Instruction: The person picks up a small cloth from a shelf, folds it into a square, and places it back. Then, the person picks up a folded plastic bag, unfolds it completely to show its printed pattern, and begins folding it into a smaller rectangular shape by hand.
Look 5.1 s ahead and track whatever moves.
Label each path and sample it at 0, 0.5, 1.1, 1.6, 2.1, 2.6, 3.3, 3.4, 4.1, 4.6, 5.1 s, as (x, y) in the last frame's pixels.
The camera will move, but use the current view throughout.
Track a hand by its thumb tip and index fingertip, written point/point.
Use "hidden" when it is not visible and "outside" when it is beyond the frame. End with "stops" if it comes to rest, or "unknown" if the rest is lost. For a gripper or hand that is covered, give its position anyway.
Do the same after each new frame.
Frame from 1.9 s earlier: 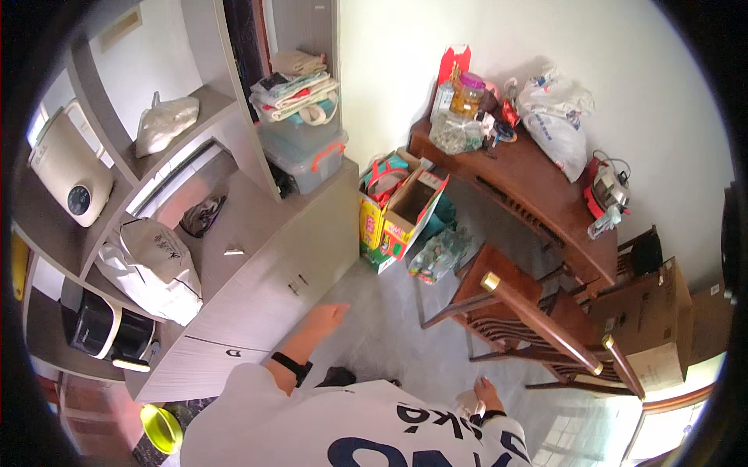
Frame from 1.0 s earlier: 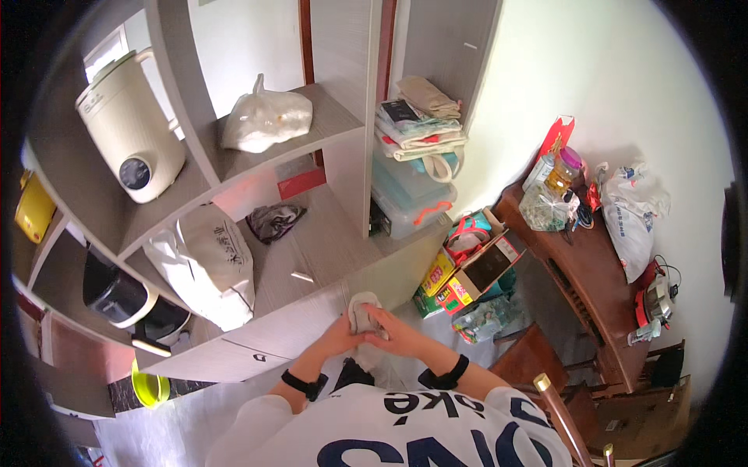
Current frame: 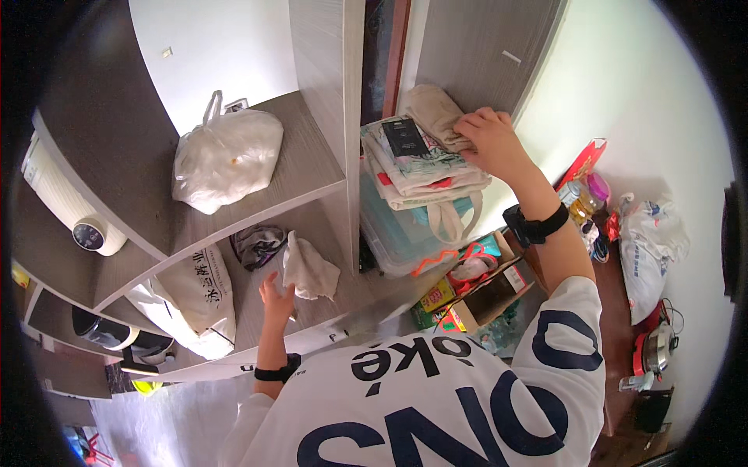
beige fabric sleeve cover: (439, 113) (458, 94) (364, 269) (321, 287) (304, 286) (216, 326) (216, 335) (214, 336) (273, 332) (273, 328) (270, 341)
beige fabric sleeve cover: (436, 120) (458, 103) (351, 277) (337, 282) (316, 294) (276, 269) (262, 314) (261, 315) (255, 301) stops
small white stick: (293, 315) (293, 315) (293, 315) (293, 315) (293, 315) (293, 315) (292, 300) (292, 300) (291, 288) (338, 310) hidden
left hand: (292, 287)/(272, 273) (276, 294)/(272, 284) (323, 303)/(332, 278) (313, 305)/(309, 280) (287, 307)/(280, 281) (208, 331)/(206, 316) (210, 346)/(208, 336) (209, 347)/(206, 337) (275, 363)/(276, 353) (276, 362)/(273, 342) outside
right hand: (472, 150)/(460, 128) (502, 109)/(501, 96) (385, 320)/(393, 296) (366, 318)/(363, 294) (356, 307)/(355, 288) (315, 306)/(293, 295) (271, 341)/(261, 332) (273, 336)/(265, 326) (301, 297)/(304, 294) (351, 321)/(353, 316) (466, 328)/(465, 326)

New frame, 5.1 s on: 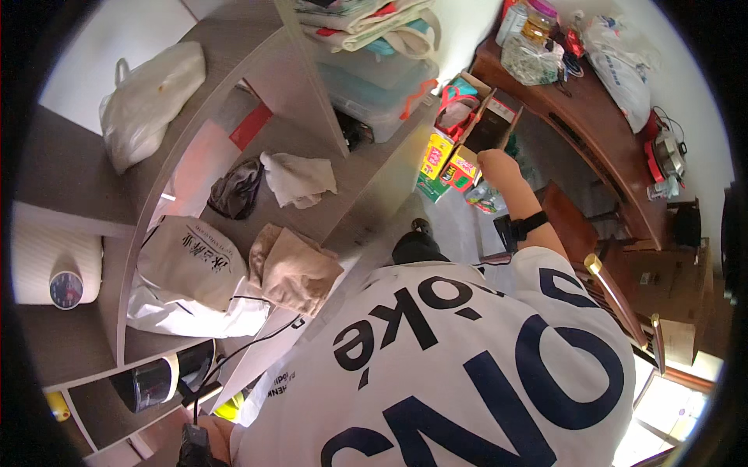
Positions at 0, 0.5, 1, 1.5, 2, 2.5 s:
left hand: outside outside outside outside (236, 354)/(238, 347) (292, 269)/(292, 266)
right hand: (484, 165)/(483, 164) (503, 179)/(501, 175) (496, 189)/(492, 184) (483, 194)/(483, 189) (618, 92)/(617, 64) unknown

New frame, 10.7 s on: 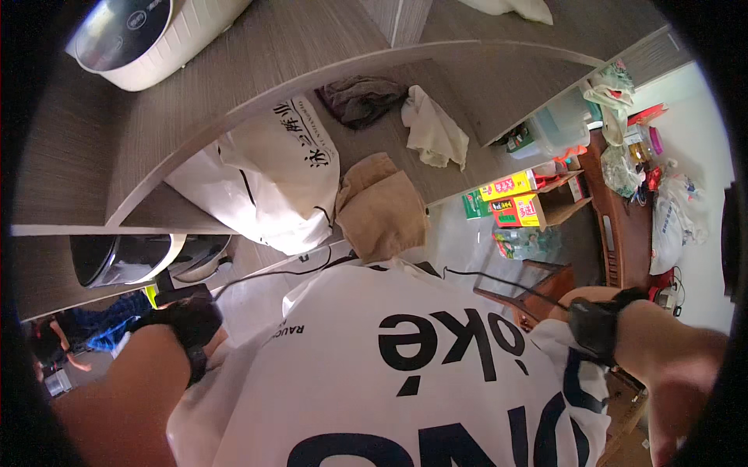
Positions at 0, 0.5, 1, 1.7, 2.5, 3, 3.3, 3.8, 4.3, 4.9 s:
beige fabric sleeve cover: (383, 217) (389, 210) (380, 193) (466, 189) (513, 187) (604, 216) (595, 214) stops
beige fabric sleeve cover: (366, 173) (366, 173) (366, 173) (366, 173) (366, 173) (377, 182) (375, 183) (396, 188) (393, 196) (405, 197)

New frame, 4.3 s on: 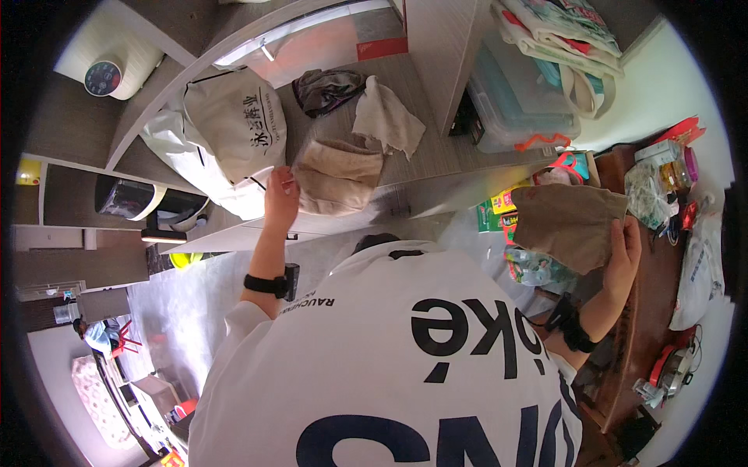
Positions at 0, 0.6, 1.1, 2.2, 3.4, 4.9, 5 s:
beige fabric sleeve cover: (568, 224) (571, 223) (564, 225) (484, 187) (457, 195) (417, 213) (414, 214)
beige fabric sleeve cover: (337, 176) (344, 177) (342, 183) (340, 230) (449, 212) (407, 227) (403, 230)
left hand: (295, 183)/(294, 166) (309, 184)/(311, 176) (342, 173)/(343, 147) (341, 202)/(353, 181) (460, 204)/(461, 181) (401, 205)/(407, 186) (400, 214)/(404, 190)
right hand: (618, 222)/(612, 226) (615, 219)/(610, 218) (610, 230)/(607, 228) (599, 183)/(591, 173) (494, 186)/(496, 137) (440, 193)/(449, 183) (438, 187)/(453, 177)

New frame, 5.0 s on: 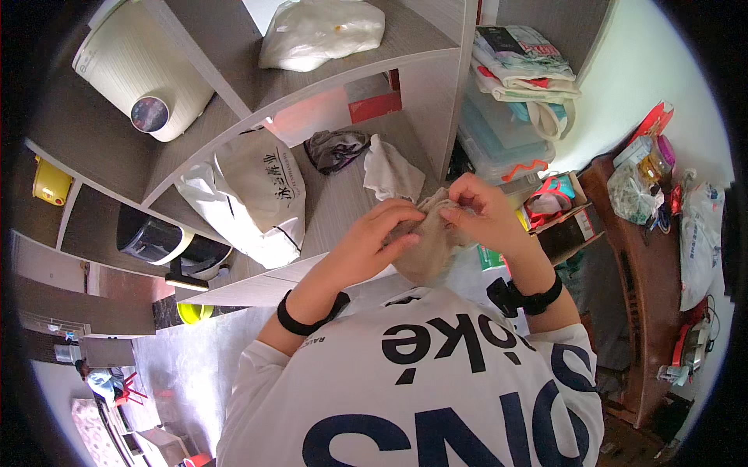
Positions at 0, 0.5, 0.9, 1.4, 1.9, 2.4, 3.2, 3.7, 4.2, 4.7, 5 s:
beige fabric sleeve cover: (428, 239) (436, 236) (438, 242) (422, 235) (424, 241) (393, 238) (404, 218) (388, 224) (383, 215) (407, 181) (416, 176)
beige fabric sleeve cover: (423, 248) (434, 228) (437, 231) (422, 224) (422, 227) (392, 226) (405, 225) (389, 230) (386, 220) (410, 186) (418, 182)
left hand: (417, 240)/(418, 220) (416, 253)/(410, 233) (404, 248)/(389, 237) (380, 233)/(364, 220) (385, 254)/(380, 234) (362, 249)/(353, 236) (325, 226)/(379, 212) (356, 217)/(355, 201) (323, 205)/(326, 190) (352, 193)/(370, 188) (369, 196)/(375, 187)
right hand: (443, 216)/(453, 206) (462, 218)/(474, 210) (479, 217)/(489, 209) (466, 220)/(472, 196) (473, 217)/(463, 206) (441, 241)/(408, 213) (417, 170)/(402, 175) (421, 194)/(405, 194) (404, 166)/(404, 173) (439, 151)/(437, 152) (461, 155)/(456, 154)

